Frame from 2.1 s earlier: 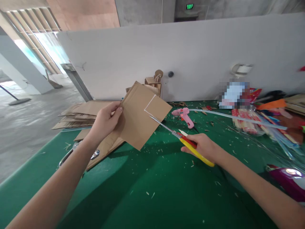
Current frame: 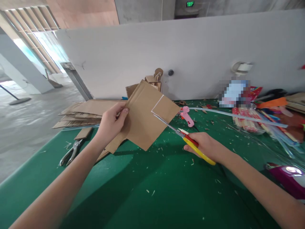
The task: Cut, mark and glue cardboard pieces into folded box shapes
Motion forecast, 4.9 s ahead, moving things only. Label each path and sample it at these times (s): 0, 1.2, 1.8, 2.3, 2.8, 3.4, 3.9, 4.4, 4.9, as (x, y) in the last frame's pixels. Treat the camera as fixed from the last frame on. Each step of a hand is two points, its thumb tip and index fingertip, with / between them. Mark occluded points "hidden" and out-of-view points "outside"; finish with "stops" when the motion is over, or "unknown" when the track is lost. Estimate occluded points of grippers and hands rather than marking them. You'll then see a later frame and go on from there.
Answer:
large notched cardboard sheet: (145, 116) (147, 116) (148, 116) (140, 109) (132, 148) (157, 110) (165, 90) (119, 66) (132, 76)
red and yellow scissors: (187, 139) (189, 140) (188, 140) (187, 138) (196, 126) (209, 126) (208, 124) (192, 133) (189, 138)
left hand: (127, 109)/(132, 105) (128, 112)/(132, 109) (128, 111)/(132, 108) (118, 103)/(121, 99) (135, 126)/(141, 124) (169, 181)/(169, 184) (165, 126)/(160, 128) (146, 113)/(142, 113) (158, 123)/(156, 121)
right hand: (182, 147)/(194, 147) (183, 146)/(193, 147) (182, 146)/(193, 147) (185, 150)/(189, 146) (194, 134)/(181, 138) (189, 133)/(183, 124) (190, 131)/(187, 130) (190, 144)/(186, 140) (184, 150)/(182, 142)

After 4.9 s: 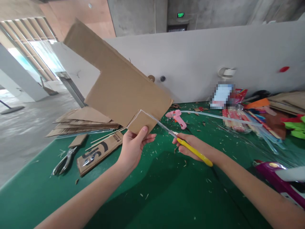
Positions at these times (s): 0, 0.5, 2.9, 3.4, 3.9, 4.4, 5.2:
large notched cardboard sheet: (123, 86) (125, 87) (125, 87) (127, 84) (127, 81) (130, 80) (130, 81)
left hand: (148, 127)/(147, 125) (150, 128)/(150, 127) (146, 127)/(148, 122) (148, 127)/(150, 124) (149, 128)/(151, 125) (150, 128)/(154, 124) (150, 128)/(152, 123)
right hand: (175, 152)/(174, 145) (174, 150)/(176, 146) (174, 152)/(180, 151) (172, 149)/(185, 153) stops

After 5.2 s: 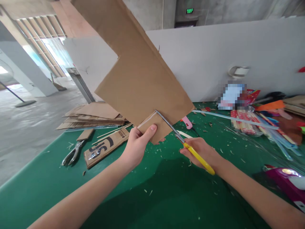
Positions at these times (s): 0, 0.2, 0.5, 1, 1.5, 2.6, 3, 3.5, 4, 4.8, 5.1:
large notched cardboard sheet: (140, 76) (140, 76) (140, 78) (145, 80) (144, 79) (84, 54) (101, 58) (126, 77) (146, 84) (170, 132) (166, 136)
small cardboard rectangle: hidden hidden hidden hidden hidden (115, 102) (121, 107) (130, 118) (143, 128) (153, 167) (148, 176)
red and yellow scissors: (187, 145) (187, 145) (187, 145) (185, 146) (187, 146) (190, 141) (227, 157) (221, 138) (219, 138) (216, 138) (216, 138)
left hand: (158, 125)/(160, 120) (158, 126)/(159, 122) (156, 126)/(159, 129) (159, 128)/(161, 125) (159, 128)/(162, 124) (103, 87)/(100, 88) (108, 91)/(108, 89) (123, 98)/(122, 98) (139, 110)/(137, 106) (160, 154)/(156, 141) (158, 161)/(158, 150)
right hand: (178, 148)/(190, 153) (179, 149)/(190, 154) (178, 149)/(190, 154) (178, 153)/(187, 153) (178, 150)/(190, 154) (186, 151)/(198, 147) (221, 162)/(232, 166) (218, 139)/(235, 153) unknown

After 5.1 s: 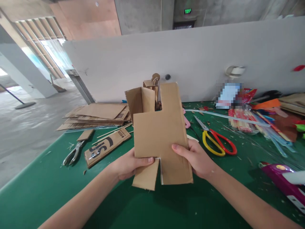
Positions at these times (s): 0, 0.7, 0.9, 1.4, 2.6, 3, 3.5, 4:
large notched cardboard sheet: (163, 135) (171, 129) (172, 128) (175, 126) (175, 125) (178, 126) (167, 152) (176, 172)
small cardboard rectangle: (146, 174) (145, 159) (145, 154) (147, 150) (149, 150) (132, 134) (134, 141) (160, 178)
left hand: (156, 159)/(156, 149) (153, 160)/(160, 148) (151, 155)/(160, 150) (152, 149)/(154, 145) (148, 149)/(154, 144) (133, 133)/(131, 123) (134, 139)/(130, 127) (162, 185)/(165, 167)
right hand: (173, 146)/(166, 141) (179, 139)/(171, 134) (181, 138)/(172, 132) (183, 135)/(175, 129) (184, 139)/(174, 132) (188, 132)/(184, 122) (177, 150)/(172, 133) (176, 153)/(172, 150)

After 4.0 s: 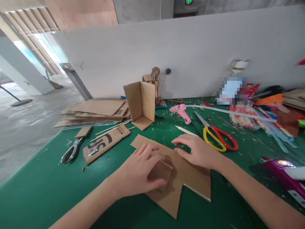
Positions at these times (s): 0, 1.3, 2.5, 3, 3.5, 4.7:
large notched cardboard sheet: (177, 169) (172, 165) (167, 155) (162, 156) stops
small cardboard rectangle: (161, 174) (172, 201) (165, 185) (168, 183) (166, 178) hidden
white marker pen: (187, 132) (187, 132) (187, 132) (187, 132) (178, 126) (170, 142)
left hand: (163, 181)/(165, 163) outside/(187, 191) (170, 205)/(174, 174) (171, 201)/(173, 173) (167, 195)/(173, 174) unknown
right hand: (177, 149)/(173, 146) (183, 138)/(186, 144) (174, 153)/(171, 148) (179, 141)/(177, 141) (185, 130)/(180, 127) (167, 156)/(166, 159)

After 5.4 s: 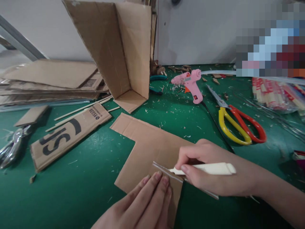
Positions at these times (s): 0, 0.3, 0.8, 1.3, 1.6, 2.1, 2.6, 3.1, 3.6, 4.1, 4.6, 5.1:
small cardboard rectangle: (164, 188) (165, 188) (164, 193) (162, 201) (162, 198) (160, 190) (160, 189) (160, 186) (198, 184) (213, 178) stops
white marker pen: (205, 169) (225, 181) (184, 160) (131, 179) (130, 178) (150, 152) (156, 145) (186, 124) (188, 129) (191, 126) (192, 127) (219, 115)
left hand: (162, 219)/(173, 194) (163, 217)/(172, 195) (176, 223)/(175, 195) outside/(177, 203) outside/(177, 204) outside/(175, 196) outside/(175, 197) outside/(176, 192) outside/(212, 193) (216, 202)/(216, 180) (216, 202)/(221, 179) (219, 201)/(216, 174)
right hand: (183, 170)/(185, 179) (199, 178)/(209, 189) (147, 172)/(168, 179) (117, 195)/(137, 200) (118, 196)/(134, 202) (143, 158)/(156, 160) (146, 149)/(161, 153) (169, 113)/(174, 131) (175, 114)/(176, 131) (180, 109)/(181, 127) (180, 110)/(181, 128) (205, 94)/(198, 119)

